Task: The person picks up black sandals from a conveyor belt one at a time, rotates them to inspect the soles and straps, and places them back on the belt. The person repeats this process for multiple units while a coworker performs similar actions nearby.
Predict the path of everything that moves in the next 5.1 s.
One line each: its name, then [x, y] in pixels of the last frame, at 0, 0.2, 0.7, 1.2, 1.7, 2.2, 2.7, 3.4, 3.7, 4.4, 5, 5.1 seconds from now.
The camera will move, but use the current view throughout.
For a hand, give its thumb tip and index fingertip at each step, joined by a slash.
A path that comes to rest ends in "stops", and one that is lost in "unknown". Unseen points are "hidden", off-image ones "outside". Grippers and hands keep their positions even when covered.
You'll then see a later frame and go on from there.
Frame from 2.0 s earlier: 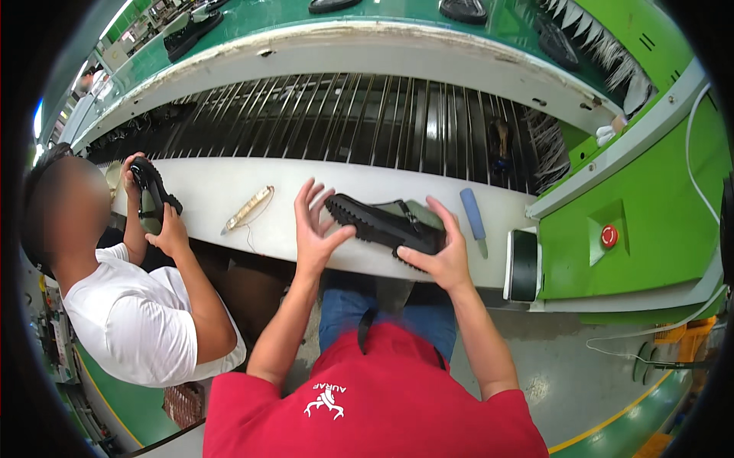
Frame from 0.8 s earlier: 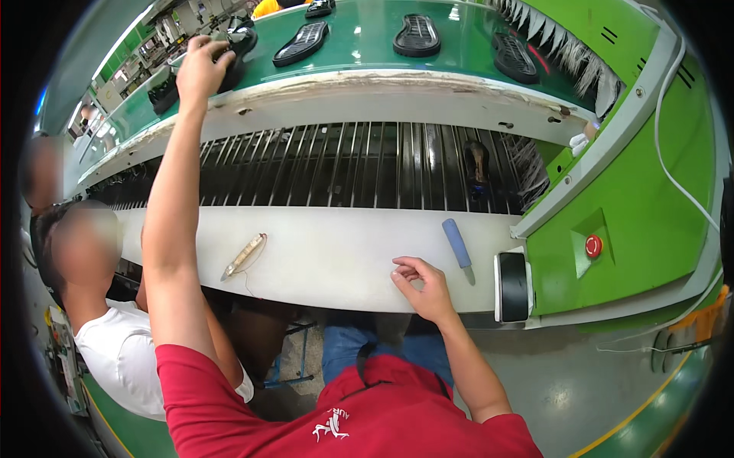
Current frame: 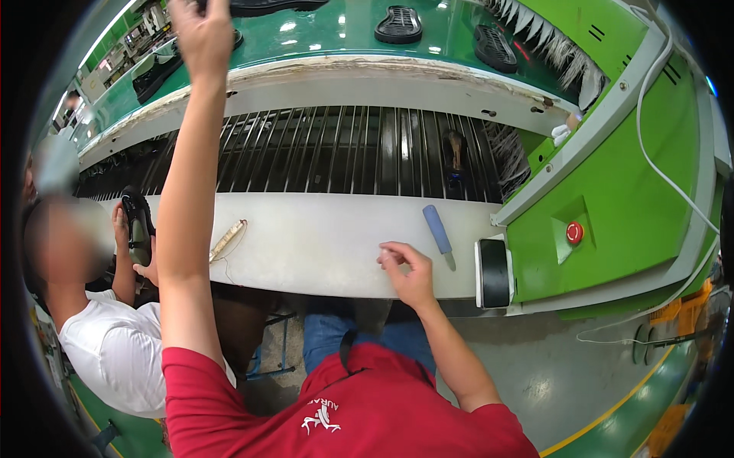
black rubber sole: [270, 5] [307, 109] [375, 262] [379, 268] [368, 239] [352, 233] [361, 237] [354, 234] [348, 234] [355, 236] [353, 211] [353, 212]
glossy black shoe upper on green last: hidden hidden hidden hidden hidden hidden hidden [413, 207] [389, 229] [401, 254] [365, 267] [364, 270]
left hand: outside [244, 54]/[218, 42] [366, 278]/[347, 251] [361, 254]/[360, 241] [355, 201]/[348, 185] [335, 181]/[337, 184] [345, 185]/[345, 189] [346, 186]/[341, 185] [340, 191]/[334, 181] [350, 204]/[347, 185] [371, 248]/[348, 191] [372, 249]/[351, 194]
right hand: [386, 254]/[385, 248] [433, 229]/[428, 211] [387, 279]/[388, 251] [392, 258]/[392, 265] [390, 208]/[394, 204] [398, 170]/[393, 179] [497, 183]/[518, 180] [450, 208]/[410, 203] [419, 256]/[385, 235] [374, 306]/[406, 257] [362, 319]/[387, 267] [361, 319]/[385, 266]

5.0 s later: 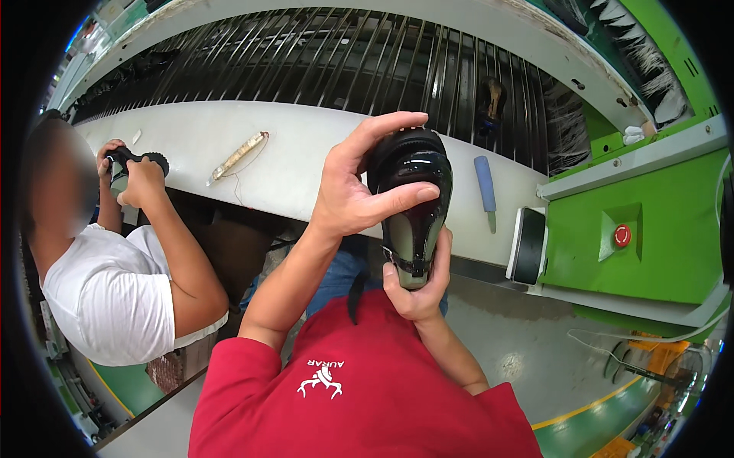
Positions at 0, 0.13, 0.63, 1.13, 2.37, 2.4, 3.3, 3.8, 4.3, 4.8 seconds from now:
black rubber sole: [404, 142] [405, 144] [410, 145] [409, 146] [424, 155] [432, 155] [451, 154] [382, 188] [373, 213] [386, 196]
glossy black shoe upper on green last: [413, 212] [411, 215] [413, 216] [411, 216] [432, 215] [437, 216] [470, 203] [371, 244] [364, 276] [375, 259]
left hand: [433, 193]/[418, 116] [434, 194]/[422, 121] [438, 191]/[427, 124] [435, 189]/[424, 124] [450, 197]/[447, 136] [453, 197]/[449, 135] [423, 189]/[424, 176] [346, 205]/[342, 166] [313, 217]/[343, 197] [345, 195]/[360, 182]
right hand: [389, 269]/[430, 215] [388, 269]/[428, 214] [391, 270]/[430, 216] [389, 270]/[428, 215] [413, 263]/[450, 213] [417, 262]/[454, 213] [451, 253]/[461, 213] [363, 297]/[404, 235] [376, 250]/[382, 217] [400, 240]/[411, 205]

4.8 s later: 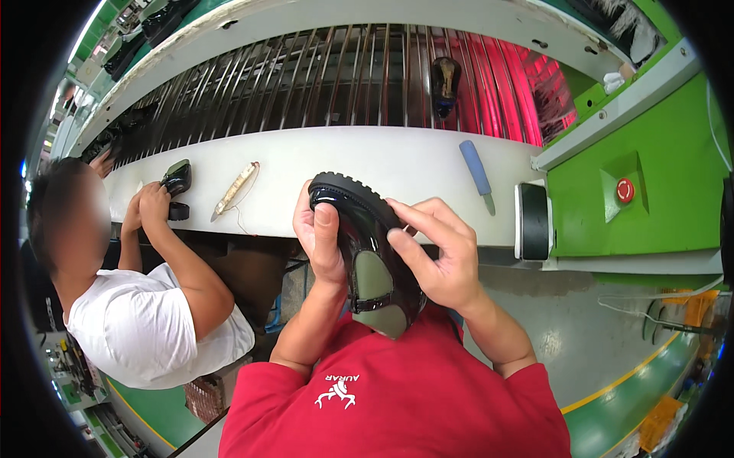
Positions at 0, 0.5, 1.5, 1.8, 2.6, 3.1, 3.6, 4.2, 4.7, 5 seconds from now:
black rubber sole: [367, 199] [378, 189] [459, 175] [454, 186] [429, 180] [433, 180] [433, 193] [392, 235] [377, 235] [371, 238]
glossy black shoe upper on green last: [367, 261] [377, 239] [410, 186] [409, 193] [389, 183] [393, 186] [401, 208] [383, 205] [373, 203] [378, 201]
left hand: [324, 207]/[343, 191] [376, 222]/[331, 147] [405, 212]/[388, 158] [405, 220]/[389, 166] [390, 211]/[364, 161] [398, 214]/[370, 161] [407, 247]/[379, 186] [333, 221]/[367, 202] [379, 252]/[367, 193] [379, 257]/[368, 193]
right hand: [390, 239]/[394, 204] [404, 295]/[419, 269] [500, 153]/[467, 100] [494, 161]/[430, 134] [455, 143]/[408, 137] [455, 146]/[412, 141] [449, 179]/[420, 161] [412, 241]/[408, 177] [402, 249]/[386, 217] [382, 246]/[364, 223]

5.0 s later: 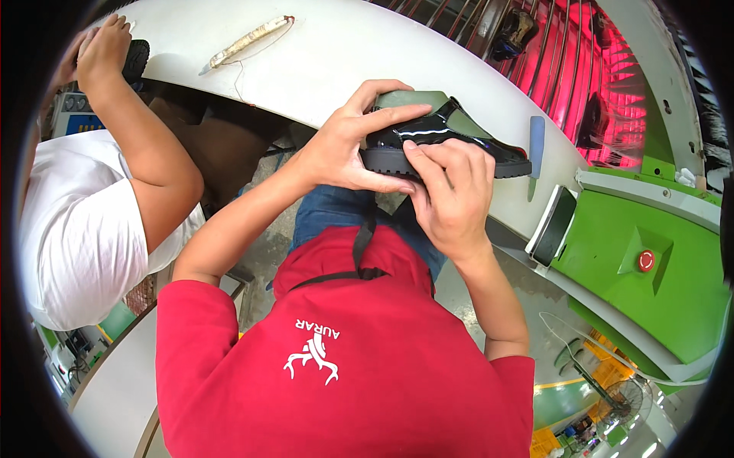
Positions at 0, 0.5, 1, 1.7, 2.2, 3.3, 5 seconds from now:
black rubber sole: [407, 164] [426, 165] [444, 168] [475, 199] [418, 148] [456, 201] [369, 236]
glossy black shoe upper on green last: [436, 126] [428, 128] [455, 129] [471, 164] [449, 112] [461, 140] [361, 153]
left hand: [404, 189]/[428, 111] [412, 181]/[434, 117] [413, 161]/[471, 113] [435, 180]/[494, 141] [406, 148]/[363, 2] [447, 206]/[460, 92] [389, 245]/[315, 114]
right hand: [412, 178]/[411, 145] [442, 179]/[475, 114] [440, 174]/[492, 136] [457, 216]/[514, 170] [453, 186]/[537, 127] [409, 203]/[518, 101] [390, 140]/[403, 88]

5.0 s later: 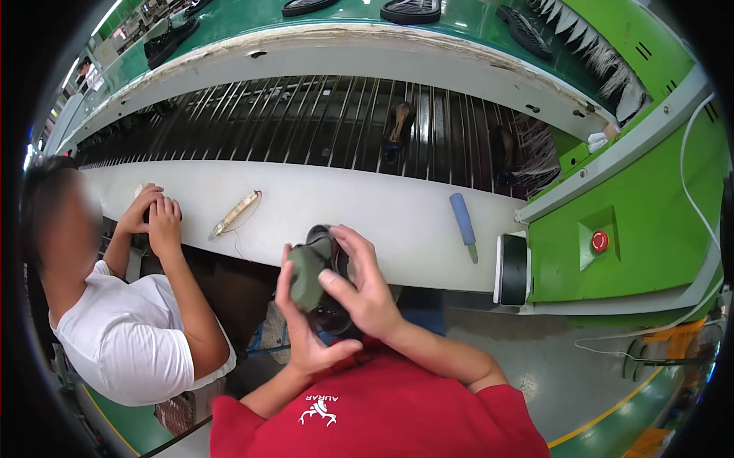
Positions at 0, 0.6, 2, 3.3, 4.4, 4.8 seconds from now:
black rubber sole: [341, 329] [184, 130] hidden hidden hidden hidden
glossy black shoe upper on green last: [320, 278] [145, 125] hidden hidden hidden hidden
black rubber sole: [310, 5] [310, 5] outside [436, 223] [394, 228] [389, 224]
glossy black shoe upper on green last: [502, 152] [502, 152] [502, 152] hidden [498, 144] [474, 222]
left hand: [355, 331]/[287, 261] [136, 200]/[94, 175] outside [428, 206]/[423, 194] [388, 179]/[383, 176] [387, 181]/[383, 168]
right hand: [335, 265]/[337, 228] [370, 259]/[377, 228] [362, 260]/[364, 243] [455, 208]/[438, 211] [493, 154]/[507, 149] [482, 227]/[474, 214]

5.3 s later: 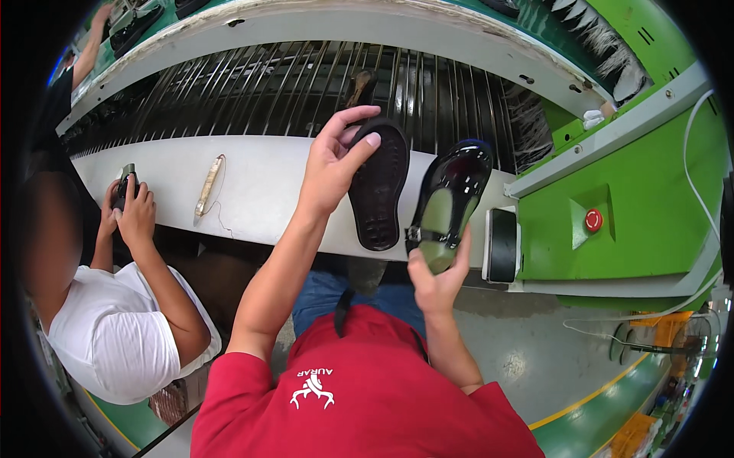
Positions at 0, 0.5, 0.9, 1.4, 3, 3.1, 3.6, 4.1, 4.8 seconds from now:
black rubber sole: [377, 183] [379, 169] [380, 170] hidden [395, 182] [397, 181] [433, 178] [423, 182] [397, 174]
glossy black shoe upper on green last: [447, 204] [389, 235] [386, 237] hidden [400, 244] [403, 244] [448, 220] [440, 224] [425, 215]
left hand: [376, 139]/[375, 112] [396, 206]/[381, 143] [400, 213]/[382, 146] unknown
right hand: [414, 251]/[454, 210] [374, 289]/[408, 235] [372, 290]/[410, 234] unknown

